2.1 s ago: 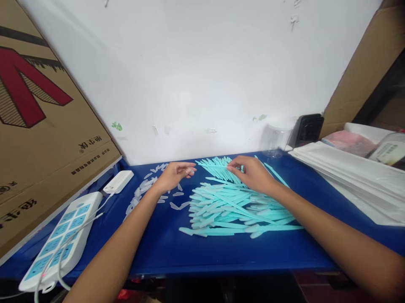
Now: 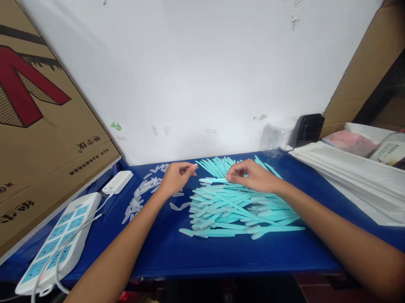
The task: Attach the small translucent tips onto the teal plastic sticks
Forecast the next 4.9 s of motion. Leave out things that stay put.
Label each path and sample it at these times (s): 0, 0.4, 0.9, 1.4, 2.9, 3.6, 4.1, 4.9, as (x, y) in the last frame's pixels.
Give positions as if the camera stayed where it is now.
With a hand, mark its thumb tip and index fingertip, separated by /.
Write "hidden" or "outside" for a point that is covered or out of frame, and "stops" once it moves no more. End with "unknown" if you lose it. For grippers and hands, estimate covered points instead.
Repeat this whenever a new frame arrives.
small translucent tip: (185, 205) (185, 205) (186, 205) (186, 187) (210, 183) hidden hidden hidden
left hand: (198, 167)/(197, 173) (185, 198)/(182, 195) (184, 212)/(184, 204) (186, 193)/(184, 192) (212, 182)/(211, 187) (214, 185)/(212, 189) (216, 187)/(214, 192) (213, 180)/(212, 185)
right hand: (227, 179)/(229, 185) (232, 193)/(234, 197) (231, 179)/(232, 183) (239, 165)/(240, 169) (230, 196)/(232, 197) (232, 184)/(242, 185) (238, 176)/(242, 176) (251, 168)/(267, 172)

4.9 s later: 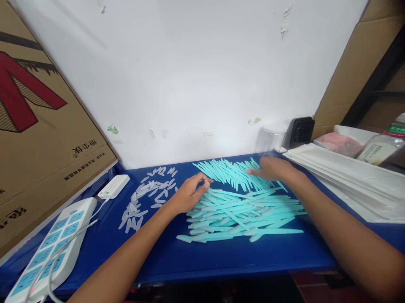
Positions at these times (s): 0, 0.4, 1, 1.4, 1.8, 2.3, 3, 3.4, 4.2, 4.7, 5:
bunch of teal plastic sticks: hidden hidden (251, 157) (236, 153) (222, 167) (221, 170) (220, 170) (222, 173) (233, 161) (230, 159) (227, 161)
teal plastic stick: hidden hidden hidden hidden hidden hidden (215, 169) (218, 177) (216, 178) (223, 193) hidden
small translucent tip: hidden hidden (199, 175) (193, 171) (191, 164) (191, 165) (192, 166) (200, 176) (200, 178) (207, 191) hidden
left hand: (211, 183)/(210, 187) (204, 176)/(205, 179) (201, 174)/(201, 176) (194, 167)/(193, 170) (190, 164)/(189, 163) (189, 163)/(190, 166) (193, 168)/(191, 165) (199, 177)/(198, 174) (197, 179)/(196, 176) (206, 193)/(207, 191) (187, 179)/(185, 181)
right hand: (247, 170)/(263, 173) (247, 175)/(258, 175) (263, 165)/(262, 163) (245, 159)/(248, 164) (233, 173)/(233, 178) (232, 175)/(236, 182) (232, 177)/(235, 184) (231, 179)/(235, 186) (238, 165)/(242, 171) (235, 161)/(236, 169) (233, 162)/(238, 172)

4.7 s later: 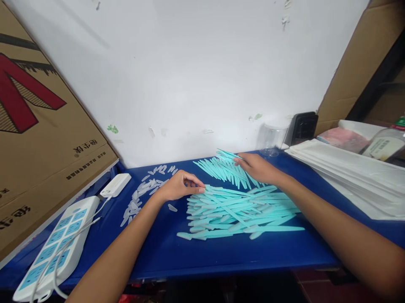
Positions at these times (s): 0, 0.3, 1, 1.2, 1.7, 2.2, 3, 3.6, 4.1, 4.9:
bunch of teal plastic sticks: (229, 157) (226, 158) (225, 162) (224, 163) (221, 165) (222, 167) (223, 166) (223, 167) (222, 167) (220, 171)
teal plastic stick: hidden hidden hidden hidden (220, 173) (219, 178) (220, 177) (220, 179) (219, 180) (217, 185)
small translucent tip: hidden hidden (182, 186) (187, 183) (200, 175) (204, 178) (208, 177) (208, 178) (206, 180) hidden
small translucent tip: (176, 196) (176, 196) (176, 196) (176, 196) (176, 196) (176, 196) (176, 196) (186, 175) (198, 174) (205, 175)
left hand: (205, 191)/(206, 189) (187, 178)/(184, 180) (185, 188)/(181, 186) (189, 181)/(185, 184) (199, 174)/(201, 174) (205, 179)/(203, 178) (180, 194)/(178, 190) (194, 178)/(194, 175) (201, 175)/(201, 171) (205, 173)/(203, 177)
right hand: (235, 159)/(236, 166) (232, 159)/(238, 170) (229, 163)/(239, 172) (228, 164)/(239, 173) (227, 168)/(236, 172) (224, 173)/(232, 176) (225, 170)/(231, 174) (224, 172)/(232, 175) (224, 173)/(230, 176) (221, 176)/(229, 179)

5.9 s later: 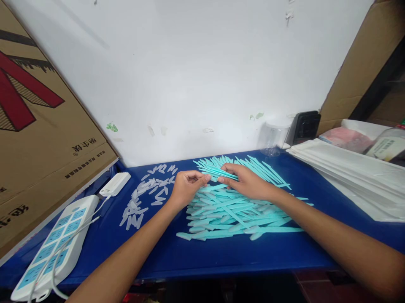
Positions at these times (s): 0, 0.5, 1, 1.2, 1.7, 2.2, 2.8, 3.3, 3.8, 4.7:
small translucent tip: (172, 208) (172, 208) (174, 208) (180, 201) (195, 171) (199, 170) (200, 170) (203, 174) (209, 177) hidden
left hand: (211, 178)/(208, 184) (197, 177)/(191, 183) (173, 213)/(175, 206) (181, 206)/(177, 204) (198, 172)/(198, 167) (198, 169)/(197, 167) (199, 168)/(197, 172) (203, 172)/(200, 177) (207, 177)/(202, 182) (211, 178)/(205, 193)

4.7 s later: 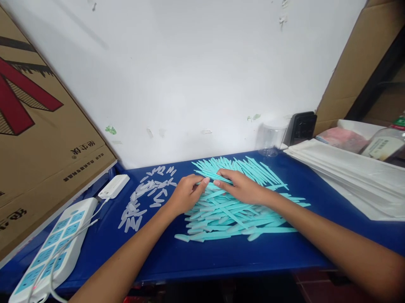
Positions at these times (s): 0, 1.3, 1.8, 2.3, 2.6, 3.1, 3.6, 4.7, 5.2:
bunch of teal plastic sticks: (215, 175) (226, 168) stops
handful of small translucent tips: hidden hidden hidden (158, 195) (160, 198) (161, 202) (159, 174) hidden hidden
left hand: (209, 180)/(203, 194) (181, 212)/(178, 208) (158, 208)/(160, 197) (163, 208)/(161, 202) (162, 208)/(161, 202) (162, 214)/(163, 208) (167, 171)/(169, 167) (177, 181)/(167, 180) (179, 176)/(176, 179)
right hand: (215, 182)/(222, 187) (224, 170)/(228, 173) stops

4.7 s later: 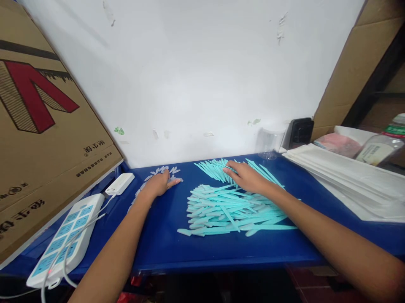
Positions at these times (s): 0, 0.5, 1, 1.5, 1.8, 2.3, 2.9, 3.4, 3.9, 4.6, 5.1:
handful of small translucent tips: hidden hidden (172, 174) (167, 176) (168, 178) (172, 173) hidden hidden (161, 175) hidden hidden
left hand: (180, 180)/(171, 179) (182, 176)/(179, 179) (177, 162)/(173, 172) (170, 163)/(163, 172) (172, 166)/(164, 172) (178, 170)/(171, 177) (183, 186)/(175, 186) (186, 178)/(180, 181) (167, 160)/(163, 170) (182, 190)/(176, 187) (188, 179)/(181, 187)

